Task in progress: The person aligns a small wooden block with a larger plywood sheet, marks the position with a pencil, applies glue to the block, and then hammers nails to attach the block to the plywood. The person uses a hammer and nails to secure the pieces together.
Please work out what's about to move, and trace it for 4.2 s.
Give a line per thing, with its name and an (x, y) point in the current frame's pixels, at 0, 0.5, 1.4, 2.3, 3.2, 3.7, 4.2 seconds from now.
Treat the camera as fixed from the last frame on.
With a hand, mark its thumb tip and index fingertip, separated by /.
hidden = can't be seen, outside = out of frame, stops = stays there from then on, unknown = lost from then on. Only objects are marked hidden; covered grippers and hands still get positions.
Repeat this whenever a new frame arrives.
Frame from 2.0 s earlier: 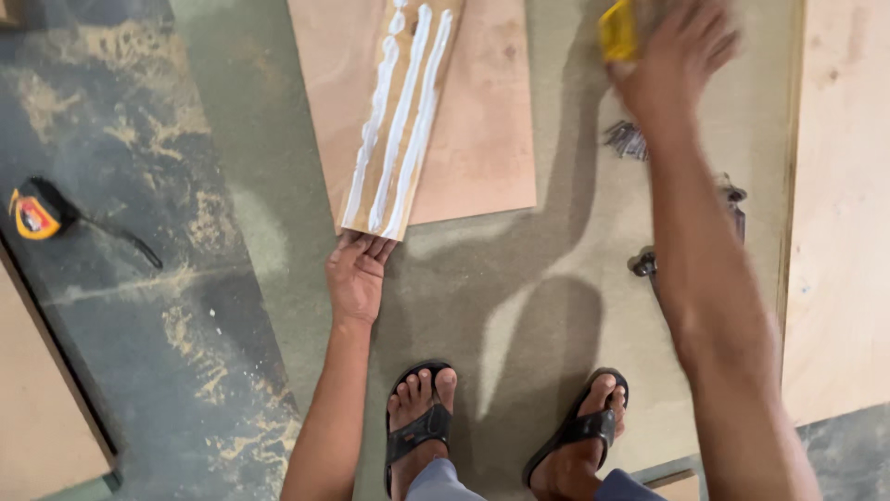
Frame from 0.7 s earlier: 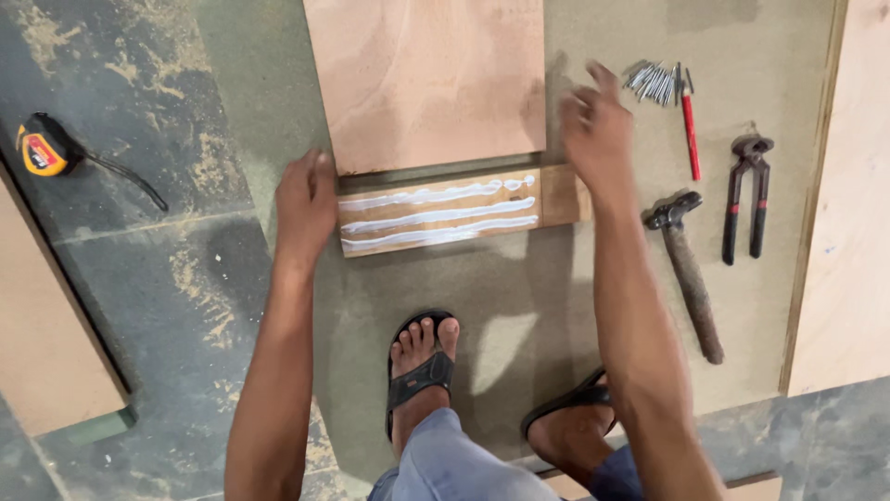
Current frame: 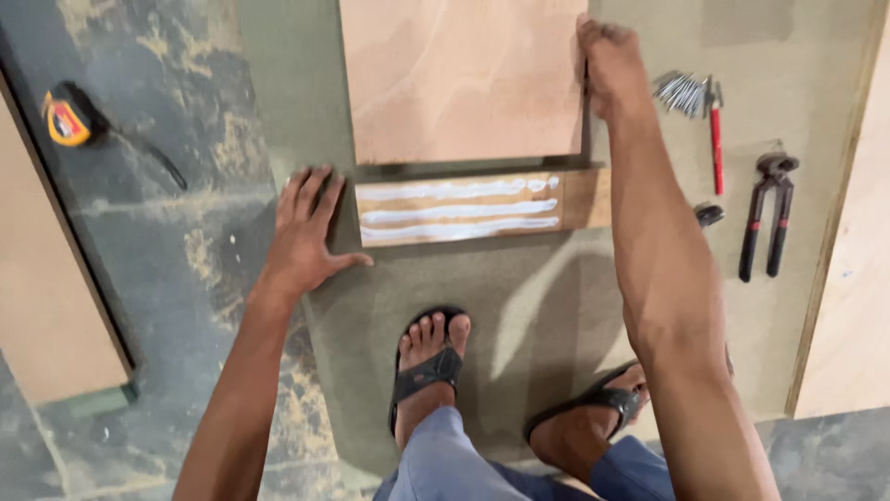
pinkish plywood sheet: (464, 75) (453, 71) (455, 61) (452, 79) (483, 103) (485, 126) (484, 134)
left hand: (366, 251)/(338, 173) (370, 218)/(344, 134) (376, 184)/(346, 91) (376, 183)/(346, 86) (378, 170)/(371, 121) (380, 163)/(376, 120) (375, 163)/(373, 122)
right hand: (581, 11)/(569, 29) (574, 9)/(570, 9) (572, 14)/(570, 8) (572, 16)/(565, 8) (577, 154)/(578, 125) (562, 158)/(569, 142) (565, 160)/(571, 141)

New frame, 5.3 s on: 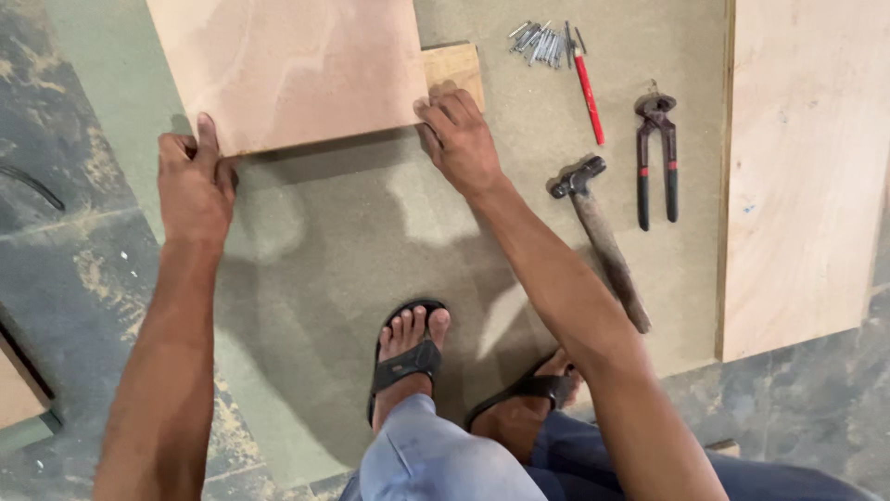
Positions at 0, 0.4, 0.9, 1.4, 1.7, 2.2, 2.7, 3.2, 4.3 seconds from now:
pinkish plywood sheet: (295, 67) (289, 59) (296, 85) stops
ball-peen hammer: (602, 239) (602, 239) (602, 239) (602, 239) (602, 239) (601, 233) (561, 178) (495, 131) (479, 128)
steel nail: hidden hidden hidden (500, 134) (450, 154) (422, 82) (427, 79) (423, 90) hidden
left hand: (217, 140)/(203, 138) (224, 146)/(211, 97) (245, 155)/(204, 111) (422, 167)/(419, 144) (440, 158)/(436, 147) (424, 89)/(420, 82) (424, 91)/(418, 84) (422, 95)/(418, 88) (418, 88)/(416, 82)
right hand: (421, 131)/(417, 110) (422, 116)/(420, 93) (598, 60)/(601, 49) (487, 115)/(489, 104) (466, 152)/(480, 110) (581, 218)/(607, 206) (534, 188)/(543, 166) (496, 200)/(518, 178) (482, 181)/(504, 170)

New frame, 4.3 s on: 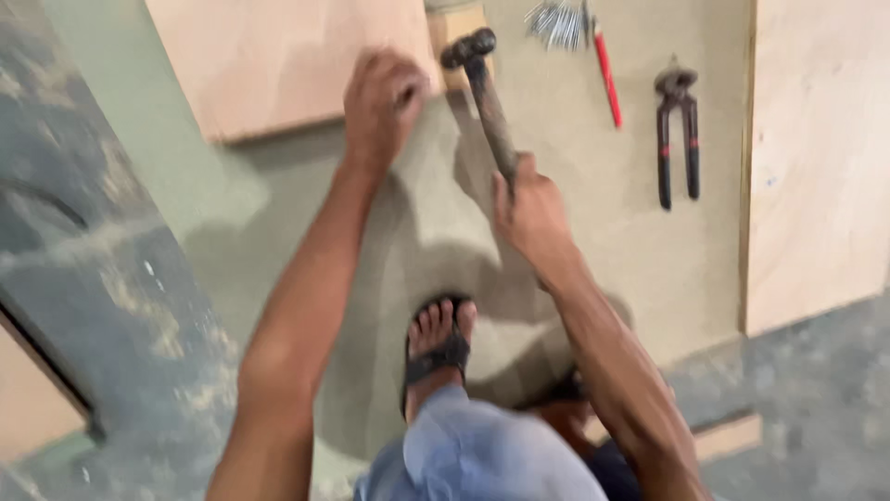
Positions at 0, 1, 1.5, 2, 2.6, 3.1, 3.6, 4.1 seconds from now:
ball-peen hammer: (492, 125) (479, 198) (479, 198) (493, 170) (548, 152) (537, 165) (573, 126) (516, 172)
left hand: (426, 89)/(424, 82) (262, 145)/(205, 90) (257, 141)/(205, 84) (259, 142)/(211, 86) (250, 137)/(209, 89) (252, 149)/(205, 90) (256, 148)/(213, 105) (260, 148)/(205, 97)
right hand: (498, 181)/(520, 168) (444, 125)/(441, 80) (438, 108)/(440, 76) (500, 172)/(506, 143) (547, 93)/(542, 73) (530, 137)/(536, 107) (502, 149)/(495, 124) (463, 178)/(464, 140)

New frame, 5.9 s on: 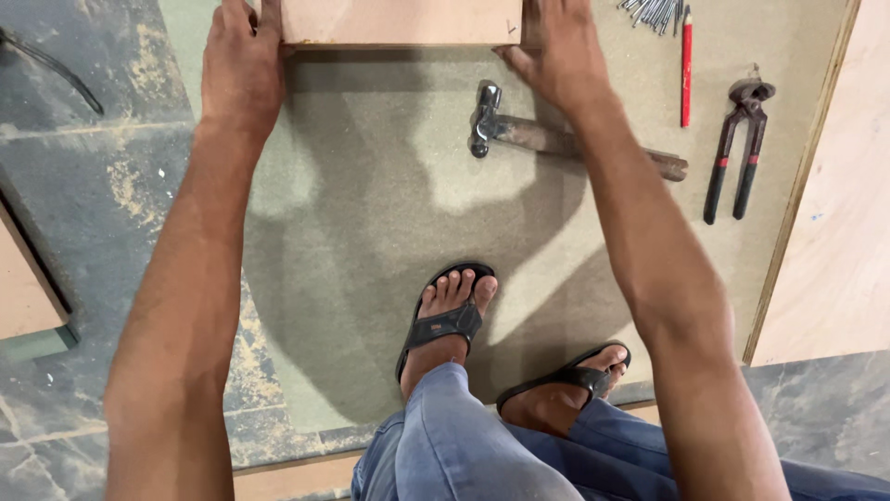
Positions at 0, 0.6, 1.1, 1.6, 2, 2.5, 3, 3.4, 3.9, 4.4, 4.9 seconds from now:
left hand: (267, 45)/outside (273, 43)/(273, 3) (293, 52)/(268, 4) (302, 56)/outside (298, 59)/outside (296, 56)/outside (300, 49)/outside (297, 51)/outside (313, 57)/outside (498, 54)/outside (503, 48)/outside
right hand: (503, 52)/outside (508, 58)/outside (512, 57)/outside (514, 60)/outside (511, 61)/outside (505, 48)/(515, 12) (512, 45)/(521, 10) (512, 45)/(520, 14) (513, 45)/(522, 15) (528, 72)/(539, 27) (576, 163)/(591, 145)

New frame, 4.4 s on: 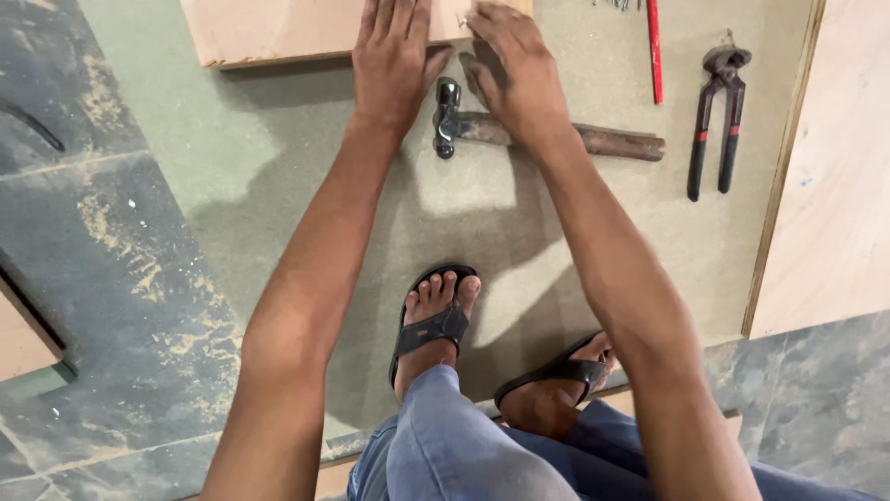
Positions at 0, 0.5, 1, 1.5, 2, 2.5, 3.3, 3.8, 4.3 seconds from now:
ball-peen hammer: (545, 135) (536, 148) (545, 81) (630, 89) (671, 68) (684, 162) (546, 54) (608, 89) (532, 96)
left hand: (448, 53)/outside (453, 46)/outside (466, 43)/outside (466, 40)/outside (463, 35)/outside (466, 41)/outside (421, 97)/(430, 57) (416, 94)/(428, 70) (415, 76)/(421, 48)
right hand: (477, 70)/(479, 23) (539, 159)/(553, 138) (549, 145)/(575, 103) (580, 168)/(590, 152) (590, 159)/(592, 158) (556, 160)/(570, 158) (541, 138)/(563, 122) (545, 146)/(564, 131) (528, 160)/(553, 139)

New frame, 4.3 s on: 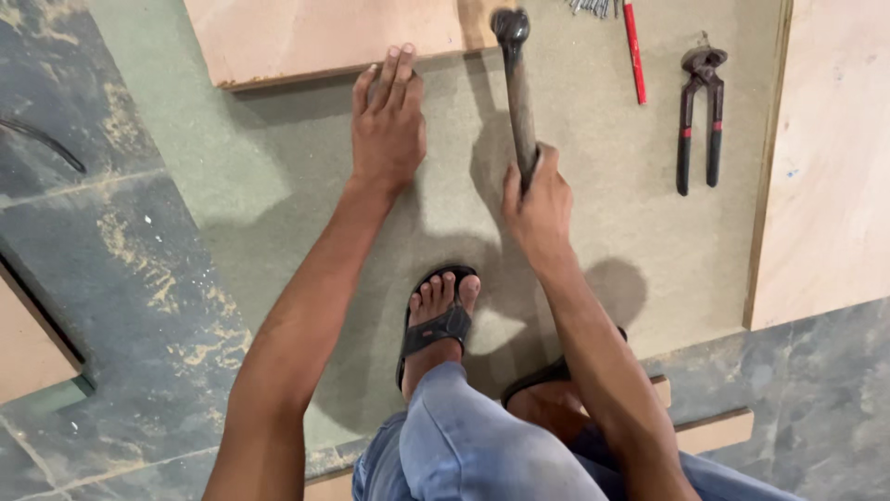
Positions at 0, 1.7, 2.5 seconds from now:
ball-peen hammer: (520, 111) (505, 178) (505, 178)
left hand: (407, 96)/(412, 70) (278, 80)/(231, 23) (263, 96)/(235, 42)

